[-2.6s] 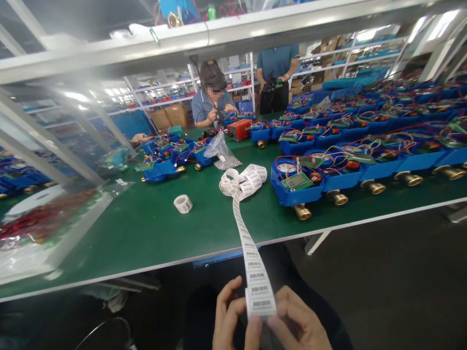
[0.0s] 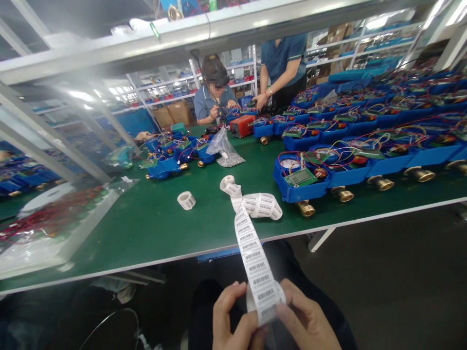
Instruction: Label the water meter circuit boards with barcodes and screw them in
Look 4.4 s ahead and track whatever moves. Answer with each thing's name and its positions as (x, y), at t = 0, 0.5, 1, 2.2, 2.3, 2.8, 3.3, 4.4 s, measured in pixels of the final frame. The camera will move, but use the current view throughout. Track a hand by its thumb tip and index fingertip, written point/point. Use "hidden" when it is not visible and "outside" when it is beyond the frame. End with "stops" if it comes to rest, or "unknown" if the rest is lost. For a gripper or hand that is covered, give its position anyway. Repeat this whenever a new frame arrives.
wound coil of white barcode labels: (266, 303) (259, 296) (262, 297) (254, 294) (252, 294) (248, 296) (250, 292) (246, 289)
right hand: (271, 310)/(262, 319) (269, 308)/(254, 306) (267, 305)/(254, 308) (262, 302)/(244, 297) (263, 302)/(248, 298) (262, 277)/(244, 266) (261, 271)/(238, 284) (254, 295)/(250, 309)

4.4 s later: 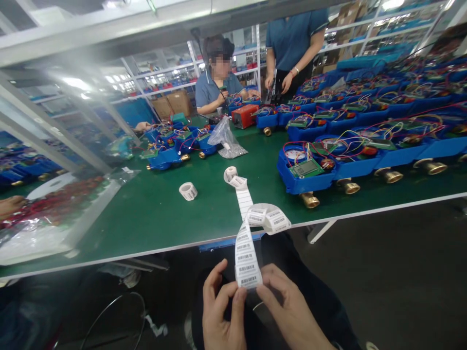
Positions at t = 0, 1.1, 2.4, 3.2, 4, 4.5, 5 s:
wound coil of white barcode labels: (249, 277) (252, 282) (254, 299) (253, 296) (246, 300) (247, 319) (257, 306)
left hand: (240, 288)/(245, 288) (243, 302)/(246, 301) (243, 313)/(250, 317) (241, 314)/(247, 308) (242, 311)/(246, 306) (242, 309)/(241, 302) (256, 302)/(259, 294)
right hand: (256, 283)/(252, 295) (258, 292)/(257, 307) (258, 306)/(263, 321) (260, 301)/(263, 324) (257, 313)/(258, 326) (262, 296)/(254, 294) (260, 312)/(256, 312)

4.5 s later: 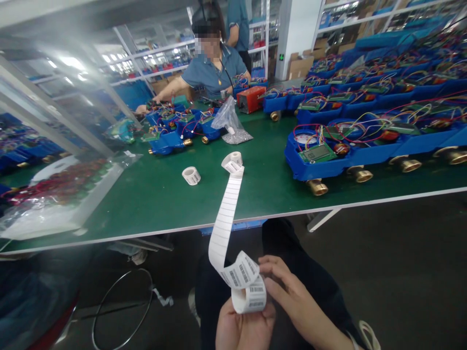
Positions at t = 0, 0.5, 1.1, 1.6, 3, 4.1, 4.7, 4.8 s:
wound coil of white barcode labels: (249, 296) (259, 285) (257, 286) (256, 293) (268, 266) (237, 273) (245, 280) (245, 275)
left hand: (245, 287)/(243, 280) (258, 282)/(261, 274) (250, 300)/(255, 299) (246, 283)/(233, 279) (229, 280)/(218, 272) (232, 285)/(216, 275) (242, 287)/(223, 275) (241, 282)/(221, 269)
right hand: (265, 276)/(256, 274) (263, 290)/(258, 290) (274, 261)/(254, 275) (263, 276)/(245, 263) (268, 285)/(253, 260) (258, 262)/(240, 284) (256, 256)/(237, 255) (257, 259)/(239, 252)

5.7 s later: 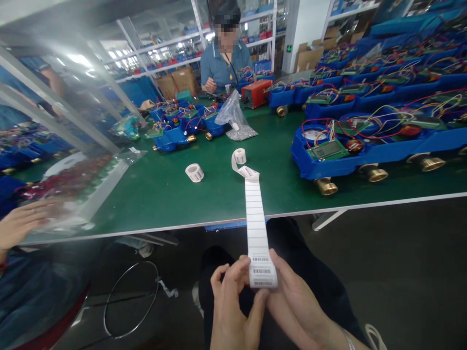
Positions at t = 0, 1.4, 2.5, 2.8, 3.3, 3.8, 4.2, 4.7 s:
wound coil of white barcode labels: (263, 274) (272, 282) (254, 270) (263, 273) (311, 230) (298, 144) (322, 137) (297, 74)
white barcode label roll with trailing strip: (239, 157) (239, 157) (239, 157) (239, 157) (239, 157) (204, 182) (210, 186) (211, 183)
left hand: (261, 285)/(244, 261) (263, 286)/(248, 255) (246, 268)/(253, 260) (255, 273)/(260, 258) (233, 254)/(229, 243) (233, 189)/(229, 167) (264, 163)/(278, 152) (277, 167)/(278, 169)
right hand: (270, 247)/(251, 254) (272, 253)/(254, 253) (271, 259)/(257, 258) (275, 260)/(261, 268) (310, 244)/(307, 246) (301, 168)/(295, 162) (325, 138)/(320, 140) (308, 79)/(291, 87)

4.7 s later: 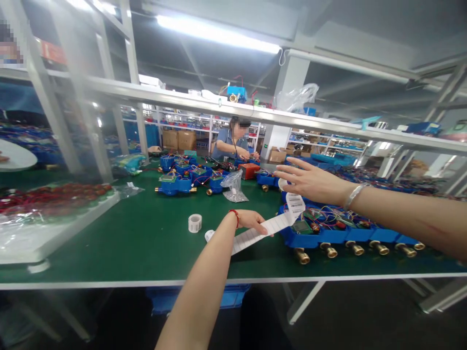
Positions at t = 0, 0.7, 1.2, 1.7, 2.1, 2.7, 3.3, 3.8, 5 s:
wound coil of white barcode labels: (287, 184) (331, 226) (320, 270) (302, 338) (270, 339) (249, 340) (238, 335) (220, 321) (210, 301)
white barcode label roll with trailing strip: (211, 236) (214, 237) (226, 232) (236, 228) stops
left hand: (271, 233)/(270, 234) (204, 222)/(215, 212) (231, 227)/(228, 226) (230, 202)/(231, 204) outside outside (230, 339)/(225, 347) (211, 330)/(208, 334) (205, 287)/(208, 288)
right hand: (293, 188)/(284, 188) (328, 224)/(312, 217) unknown

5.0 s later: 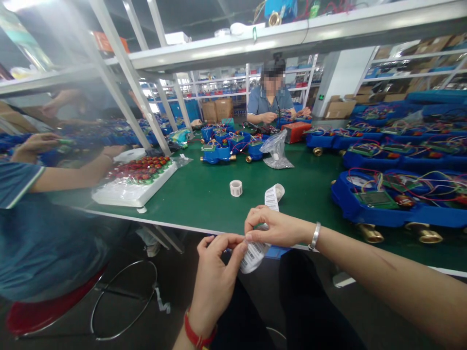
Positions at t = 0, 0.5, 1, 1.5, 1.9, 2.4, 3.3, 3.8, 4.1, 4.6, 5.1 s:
wound coil of white barcode labels: (250, 257) (251, 254) (251, 250) (251, 246) (242, 235) (225, 194) (227, 190) stops
left hand: (246, 243)/(248, 245) (246, 242)/(250, 244) (245, 238)/(248, 240) (244, 233)/(246, 236) (237, 223)/(237, 224) (234, 196)/(234, 194) (282, 250)/(282, 252) (284, 264)/(286, 269) (282, 263)/(279, 262) (278, 255)/(281, 257) (277, 256)/(282, 257)
right hand: (245, 240)/(251, 244) (248, 239)/(251, 243) (247, 232)/(254, 237) (248, 229)/(256, 235) (254, 227)/(261, 227) (302, 263)/(309, 278) (289, 256)/(281, 251) (302, 261)/(287, 251) (289, 262)/(279, 252) (289, 255)/(286, 248) (289, 235)/(286, 250)

